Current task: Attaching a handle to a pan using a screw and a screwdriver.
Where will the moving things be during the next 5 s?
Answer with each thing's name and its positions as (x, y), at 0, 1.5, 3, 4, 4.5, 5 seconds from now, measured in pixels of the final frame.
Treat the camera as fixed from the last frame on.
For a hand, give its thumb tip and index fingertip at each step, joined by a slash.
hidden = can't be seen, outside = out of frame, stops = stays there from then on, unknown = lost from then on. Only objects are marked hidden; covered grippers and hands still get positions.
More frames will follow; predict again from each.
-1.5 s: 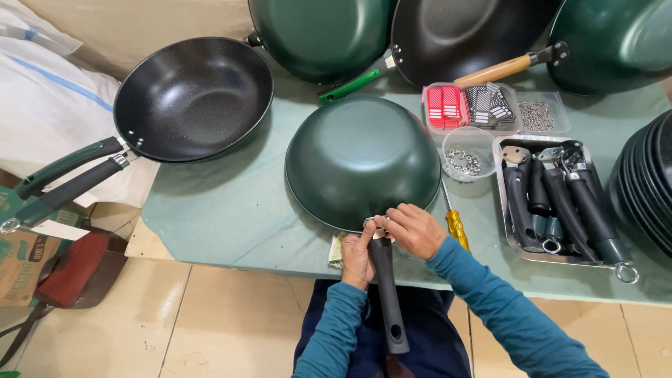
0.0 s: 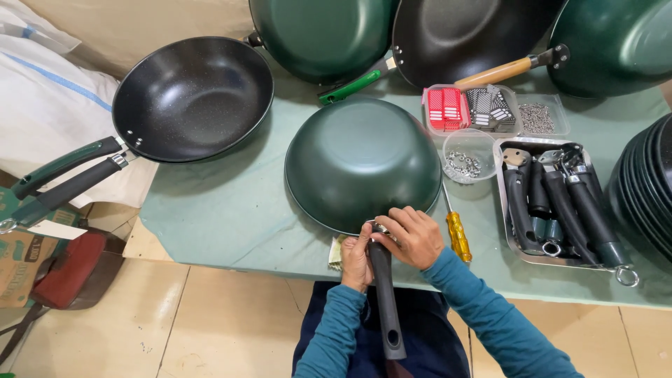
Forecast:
right hand: (374, 233)/(376, 220) (381, 227)/(380, 222) (378, 222)/(380, 219) stops

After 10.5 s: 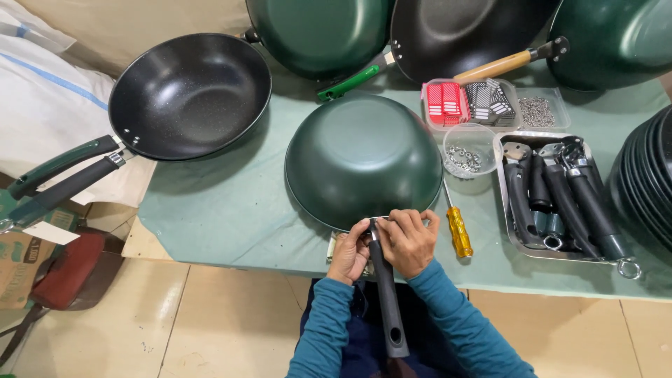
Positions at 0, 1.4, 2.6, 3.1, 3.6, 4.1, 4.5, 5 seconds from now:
left hand: (367, 223)/(372, 226) (369, 221)/(372, 225) (373, 221)/(375, 241) (373, 222)/(367, 241) (430, 194)/(428, 196) (476, 147)/(476, 150) (470, 142)/(469, 149) (469, 142)/(469, 150)
right hand: (378, 219)/(381, 226) (378, 218)/(380, 223) (392, 238)/(382, 234) (389, 240)/(379, 236) (445, 218)/(439, 214) (499, 151)/(496, 153) (482, 148)/(485, 152) (479, 155)/(483, 153)

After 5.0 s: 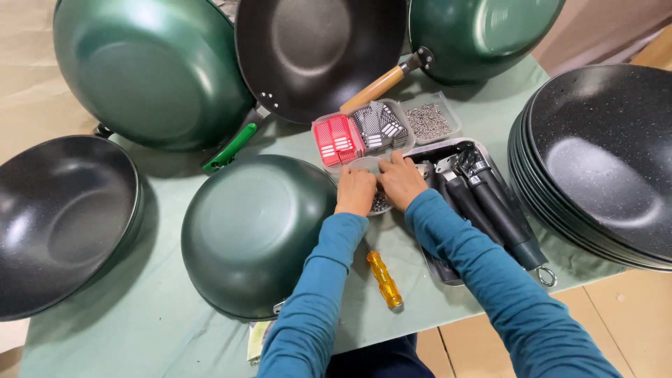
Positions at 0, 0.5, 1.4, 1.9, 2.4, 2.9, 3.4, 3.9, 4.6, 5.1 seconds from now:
small metal screw: hidden hidden hidden hidden hidden (366, 184) (330, 272) (313, 323) (319, 305) (313, 296)
left hand: (364, 182)/(368, 188) (363, 183)/(368, 188) (366, 183)/(368, 189) (369, 185)/(369, 190) (369, 191)/(367, 182) (359, 191)/(356, 183) (319, 280)/(317, 266) (307, 327)/(306, 315) (250, 348)/(258, 328) (253, 347)/(257, 324)
right hand: (382, 187)/(385, 184) (381, 188)/(386, 185) (383, 182)/(388, 184) (381, 184)/(387, 185) (379, 191)/(383, 181) (368, 187)/(374, 183) (335, 278)/(331, 266) (317, 308)/(312, 298) (326, 306)/(323, 297) (320, 300)/(317, 292)

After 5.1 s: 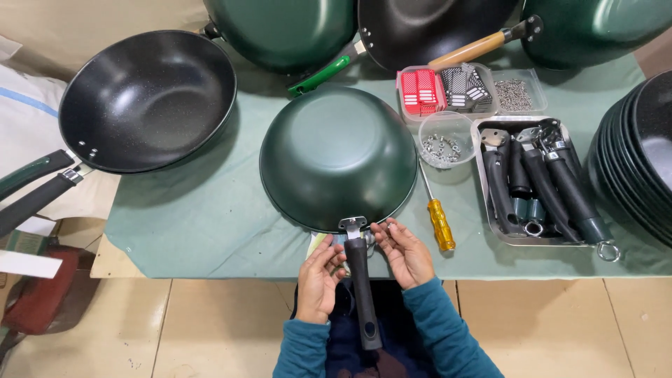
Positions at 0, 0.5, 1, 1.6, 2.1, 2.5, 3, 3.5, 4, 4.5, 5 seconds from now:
left hand: (333, 249)/(331, 236) (331, 247)/(335, 237) (325, 234)/(337, 232) (323, 216)/(332, 235) (321, 216)/(334, 214) (317, 212)/(328, 209) (315, 209)/(326, 210) (317, 213)/(329, 212) (318, 214)/(329, 217) stops
right hand: (392, 229)/(389, 223) (397, 231)/(394, 223) (397, 231)/(392, 224) (383, 230)/(378, 223) (367, 224)/(369, 219) (355, 225)/(357, 214) (390, 210)/(391, 204) (357, 215)/(356, 192) (363, 206)/(359, 185) stops

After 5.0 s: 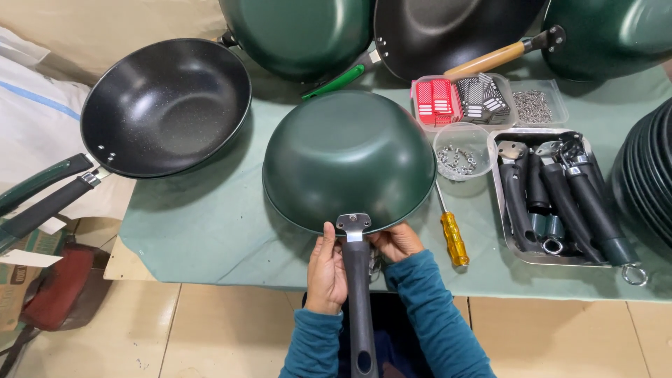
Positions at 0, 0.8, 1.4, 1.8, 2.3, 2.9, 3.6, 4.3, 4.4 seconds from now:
black pan handle with metal bracket: (359, 299) (360, 299) (361, 300) (363, 301) (368, 302) (369, 303) (372, 300) stops
left hand: (327, 226)/(337, 234) (328, 223)/(337, 238) (328, 224)/(337, 239) (329, 226)/(338, 239) (333, 229)/(340, 243) (332, 230)/(342, 243) (335, 232)/(352, 234) stops
right hand: (372, 221)/(371, 198) (365, 223)/(365, 203) (369, 224)/(368, 206) (367, 224)/(369, 204) (368, 225)/(369, 204) (396, 225)/(392, 234) (400, 227)/(397, 243) (401, 241)/(393, 230) (394, 241)/(387, 231)

